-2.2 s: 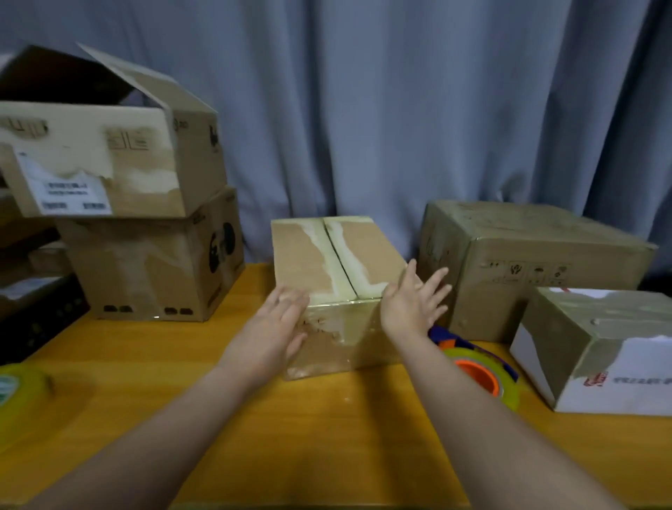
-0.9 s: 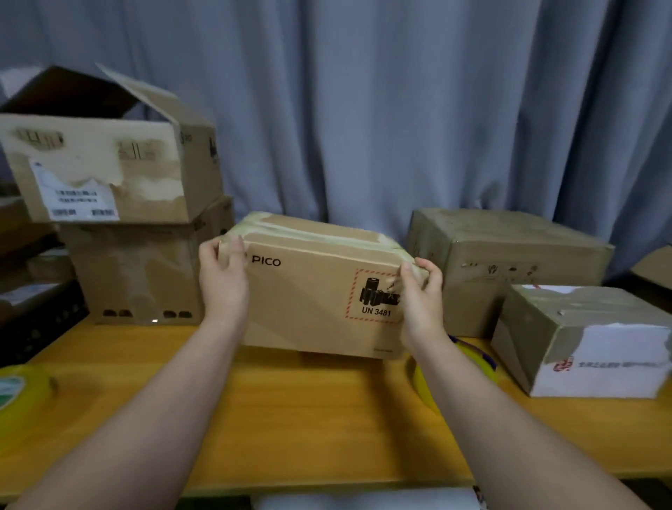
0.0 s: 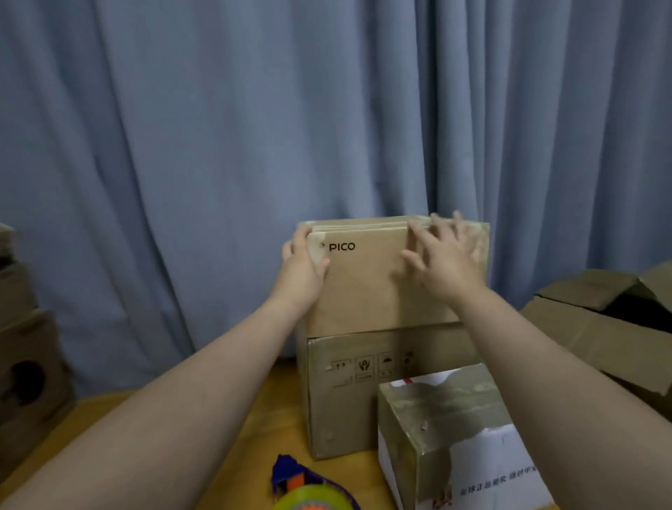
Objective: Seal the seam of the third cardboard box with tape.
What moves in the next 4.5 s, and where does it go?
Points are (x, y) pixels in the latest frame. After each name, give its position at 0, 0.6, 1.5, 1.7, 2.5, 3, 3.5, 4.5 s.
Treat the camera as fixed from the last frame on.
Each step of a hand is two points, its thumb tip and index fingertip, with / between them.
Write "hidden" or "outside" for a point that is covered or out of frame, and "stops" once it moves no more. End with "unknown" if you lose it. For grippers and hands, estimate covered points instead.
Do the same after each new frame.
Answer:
taped brown PICO cardboard box: (391, 276) (402, 269) (358, 283) stops
brown cardboard box with torn flaps and white label: (13, 276) (13, 276) outside outside outside outside (85, 401) (85, 432)
blue and orange tape dispenser with yellow tape roll: (310, 494) (310, 494) (310, 494) (310, 494) (310, 494) (310, 494) (310, 494) outside
left hand: (324, 256)/(307, 226) (269, 253)/(254, 212) outside outside outside outside (29, 400)/(5, 413) (129, 428)/(118, 410)
right hand: (405, 244)/(413, 216) (296, 255)/(293, 208) outside outside outside outside/(25, 235) (122, 388)/(170, 374) (322, 497)/(320, 463)

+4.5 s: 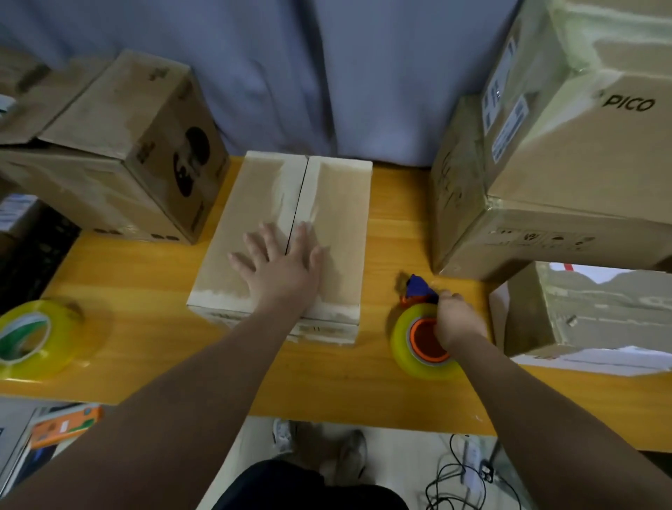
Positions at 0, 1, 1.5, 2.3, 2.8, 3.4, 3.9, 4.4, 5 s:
brown cardboard box with torn flaps and white label: (289, 244) (249, 242) (297, 243) (313, 237) (310, 240) stops
blue and orange tape dispenser with yellow tape roll: (425, 334) (287, 178) (330, 225) (285, 166) (271, 153) (257, 187) (251, 184) (239, 178) (240, 175)
left hand: (317, 245)/(299, 219) (231, 249)/(241, 209) (260, 222)/(252, 187) (270, 292)/(266, 205) (267, 293)/(268, 210) (231, 180)/(250, 196) (233, 144)/(252, 171) (235, 166)/(244, 171) (154, 188)/(155, 200)
right hand: (446, 317)/(445, 290) (298, 181)/(304, 161) (337, 221)/(358, 194) (285, 173)/(288, 161) (292, 169)/(312, 131) (289, 201)/(277, 132) (288, 203)/(280, 133) (274, 200)/(258, 123) (265, 195)/(242, 134)

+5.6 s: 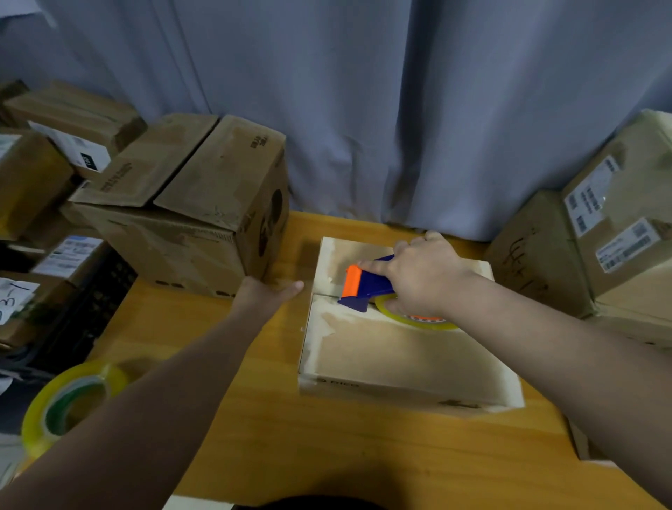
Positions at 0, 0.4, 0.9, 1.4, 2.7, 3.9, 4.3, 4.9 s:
brown cardboard box with torn flaps and white label: (407, 324) (407, 324) (407, 324) (407, 323) (415, 329) (406, 319) (368, 292) (371, 292)
blue and orange tape dispenser with yellow tape roll: (404, 298) (399, 294) (402, 300) (403, 301) (485, 308) (503, 316) (451, 284) (534, 322)
left hand: (303, 281)/(265, 277) (309, 285)/(276, 298) (306, 285)/(266, 281) (300, 262)/(308, 287) (368, 327)/(350, 265) (408, 330)/(384, 275) (373, 295)/(364, 250) (386, 300)/(375, 255)
right hand: (370, 288)/(351, 245) (370, 289)/(349, 246) (369, 291)/(349, 247) (370, 292)/(352, 250) (442, 301)/(408, 260) (454, 301)/(435, 278) (414, 275)/(401, 256) (484, 309)/(455, 271)

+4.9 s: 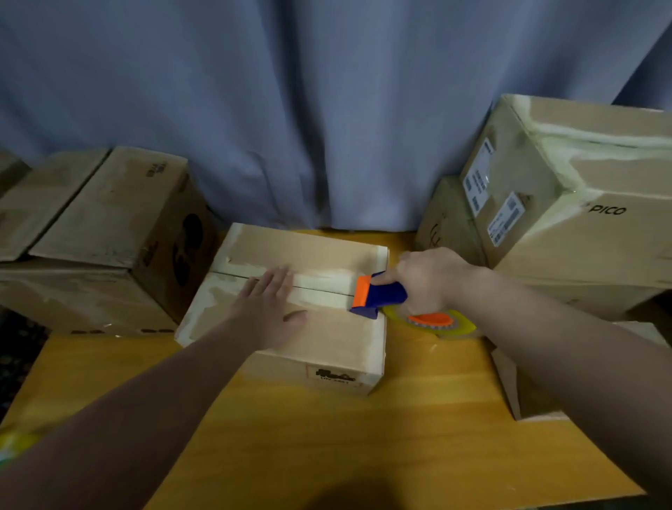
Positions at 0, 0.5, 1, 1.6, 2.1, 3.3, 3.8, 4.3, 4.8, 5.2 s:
brown cardboard box with torn flaps and white label: (292, 303) (298, 303) (297, 305) (302, 309) (318, 295) (320, 295) (318, 291) (321, 289) (317, 291) (309, 292)
blue and orange tape dispenser with yellow tape roll: (420, 308) (416, 307) (433, 315) (521, 340) (542, 370) (441, 392) (453, 388) stops
left hand: (307, 308)/(292, 265) (275, 289)/(242, 253) (385, 340)/(343, 277) (387, 329)/(361, 277) (379, 327)/(387, 281) (389, 315)/(384, 279) (390, 313)/(385, 277) (382, 337)/(374, 279) (375, 321)/(363, 280) (375, 325)/(356, 285)
right hand: (389, 301)/(361, 269) (382, 298)/(362, 266) (398, 309)/(375, 267) (466, 324)/(439, 279) (488, 358)/(469, 305) (445, 374)/(442, 367) (404, 296)/(394, 297) (384, 321)/(392, 326) (394, 312)/(392, 298) (388, 294)/(349, 308)

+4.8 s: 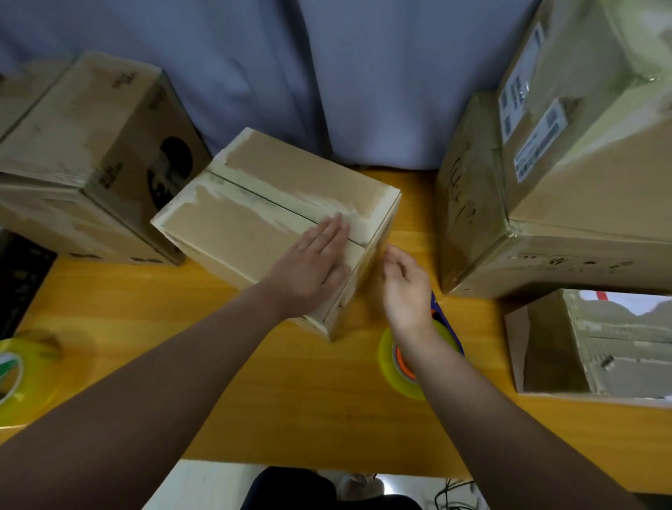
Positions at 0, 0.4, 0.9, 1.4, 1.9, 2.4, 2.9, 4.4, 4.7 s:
brown cardboard box with torn flaps and white label: (281, 226) (280, 228) (296, 230) (306, 242) (316, 219) (310, 219) stops
blue and orange tape dispenser with yellow tape roll: (417, 355) (417, 355) (417, 355) (418, 352) (450, 360) (316, 333) (224, 362) (303, 270) (303, 271)
left hand: (349, 266)/(345, 218) (350, 272)/(337, 225) (312, 313)/(326, 248) (340, 317)/(345, 262) (342, 273)/(351, 232) (322, 238)/(309, 285) (236, 259)/(228, 281) (207, 270)/(170, 291) (235, 283)/(216, 305)
right hand: (380, 258)/(383, 244) (376, 238)/(334, 251) (366, 242)/(379, 209) (414, 346)/(438, 302) (447, 350)/(473, 305) (332, 324)/(359, 251) (271, 349)/(267, 251) (320, 268)/(284, 238) (315, 267)/(283, 239)

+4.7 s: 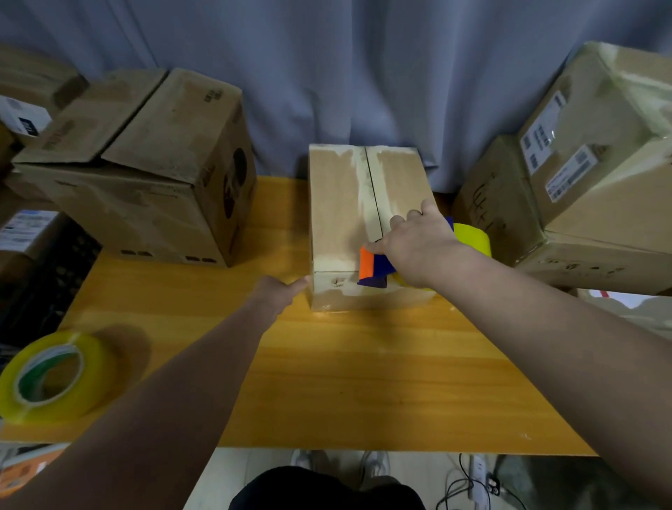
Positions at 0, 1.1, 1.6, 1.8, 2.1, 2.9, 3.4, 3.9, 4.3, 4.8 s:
brown cardboard box with torn flaps and white label: (370, 226) (370, 226) (370, 226) (370, 226) (370, 230) (373, 229) (378, 228) (381, 231) (376, 228) (351, 224)
blue and orange tape dispenser with yellow tape roll: (425, 256) (428, 259) (428, 261) (428, 259) (428, 260) (427, 266) (469, 262) (491, 269) (487, 274) (452, 272)
left hand: (307, 279)/(290, 298) (260, 300)/(295, 303) unknown
right hand: (406, 260)/(370, 238) (403, 273)/(374, 241) (402, 269)/(375, 240) (405, 268)/(374, 241) (401, 263)/(371, 240) (410, 264)/(377, 243) (446, 265)/(390, 239) (469, 267)/(424, 253) (455, 273)/(422, 253) (425, 278)/(382, 242)

